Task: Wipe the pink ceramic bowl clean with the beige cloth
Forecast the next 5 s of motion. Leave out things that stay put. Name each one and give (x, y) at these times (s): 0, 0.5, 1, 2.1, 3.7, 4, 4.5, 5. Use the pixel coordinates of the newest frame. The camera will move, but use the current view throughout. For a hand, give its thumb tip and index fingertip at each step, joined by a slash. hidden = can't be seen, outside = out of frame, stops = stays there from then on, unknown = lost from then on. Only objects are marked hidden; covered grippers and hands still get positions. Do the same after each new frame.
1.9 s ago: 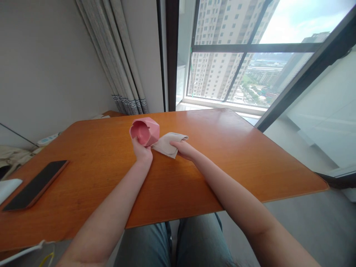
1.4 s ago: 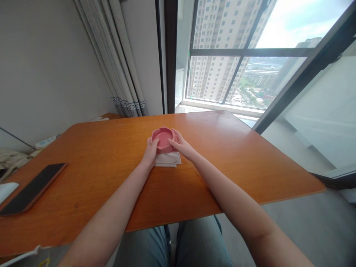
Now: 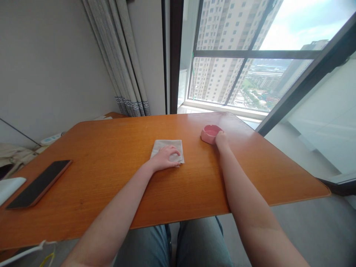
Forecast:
beige cloth: (168, 151) (169, 152) (164, 144) (168, 147) (163, 147) (173, 150) (227, 156) (233, 157)
left hand: (180, 164)/(180, 157) (170, 145)/(170, 144) (136, 139)/(133, 137) (150, 148)/(145, 144) (146, 135)/(152, 134) (153, 136)/(157, 140) (160, 140)/(162, 142) (168, 147)/(168, 147)
right hand: (221, 132)/(219, 132) (210, 126)/(210, 118) (184, 149)/(180, 145) (177, 146)/(182, 139) (161, 157)/(159, 147) (168, 161)/(172, 158) (222, 157)/(225, 160) (170, 149)/(164, 140)

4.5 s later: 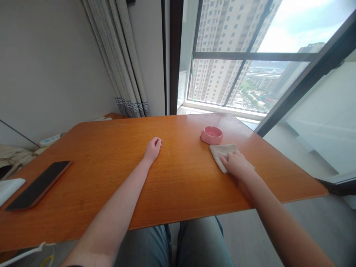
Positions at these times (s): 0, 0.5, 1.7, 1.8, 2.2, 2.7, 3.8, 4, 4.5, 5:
pink ceramic bowl: (211, 135) (211, 135) (212, 134) (213, 134) (186, 128) (141, 133) (112, 141) stops
beige cloth: (227, 156) (232, 158) (232, 158) (232, 158) (232, 158) (232, 158) (221, 158) (220, 158) (160, 161) (97, 174)
left hand: (160, 141)/(162, 143) (168, 148)/(168, 147) (167, 149)/(170, 150) (168, 149)/(170, 150) (167, 147)/(170, 136) (147, 146)/(143, 145) (121, 145)/(118, 142) (133, 140)/(129, 131) (175, 175)/(174, 166) (111, 176)/(110, 178)
right hand: (221, 157)/(225, 160) (170, 149)/(164, 141) (202, 137)/(205, 133) (204, 136)/(206, 136) (185, 137)/(185, 137) (165, 148)/(163, 136) unknown

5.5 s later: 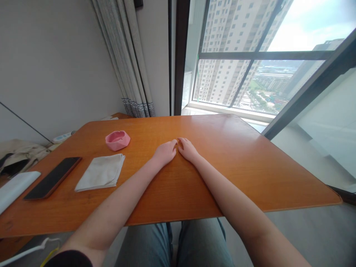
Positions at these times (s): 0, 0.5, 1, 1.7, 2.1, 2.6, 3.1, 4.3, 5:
pink ceramic bowl: (118, 140) (118, 140) (118, 138) (171, 141) (174, 145) (173, 146) (173, 146) (173, 143) (166, 139)
beige cloth: (102, 171) (102, 171) (102, 171) (102, 171) (102, 171) (105, 170) (122, 165) (176, 143) (170, 143)
left hand: (174, 149)/(176, 147) (178, 149)/(180, 148) (131, 136)/(124, 133) (175, 150)/(173, 150) (178, 154)/(177, 153) (98, 163)/(100, 156) (118, 164)/(113, 162) (166, 141)/(166, 147) (160, 137)/(161, 131)
right hand: (180, 147)/(177, 140) (177, 147)/(174, 146) (178, 144)/(174, 142) (182, 136)/(179, 133) (180, 139)/(176, 136) (182, 139)/(176, 137) (184, 134)/(179, 136) (169, 155)/(172, 151) (168, 151)/(167, 150)

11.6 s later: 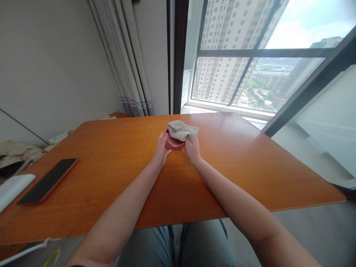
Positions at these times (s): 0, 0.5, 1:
pink ceramic bowl: hidden (166, 136) (171, 144)
right hand: (183, 136)/(182, 126) (173, 140)/(176, 129) (178, 138)/(175, 132)

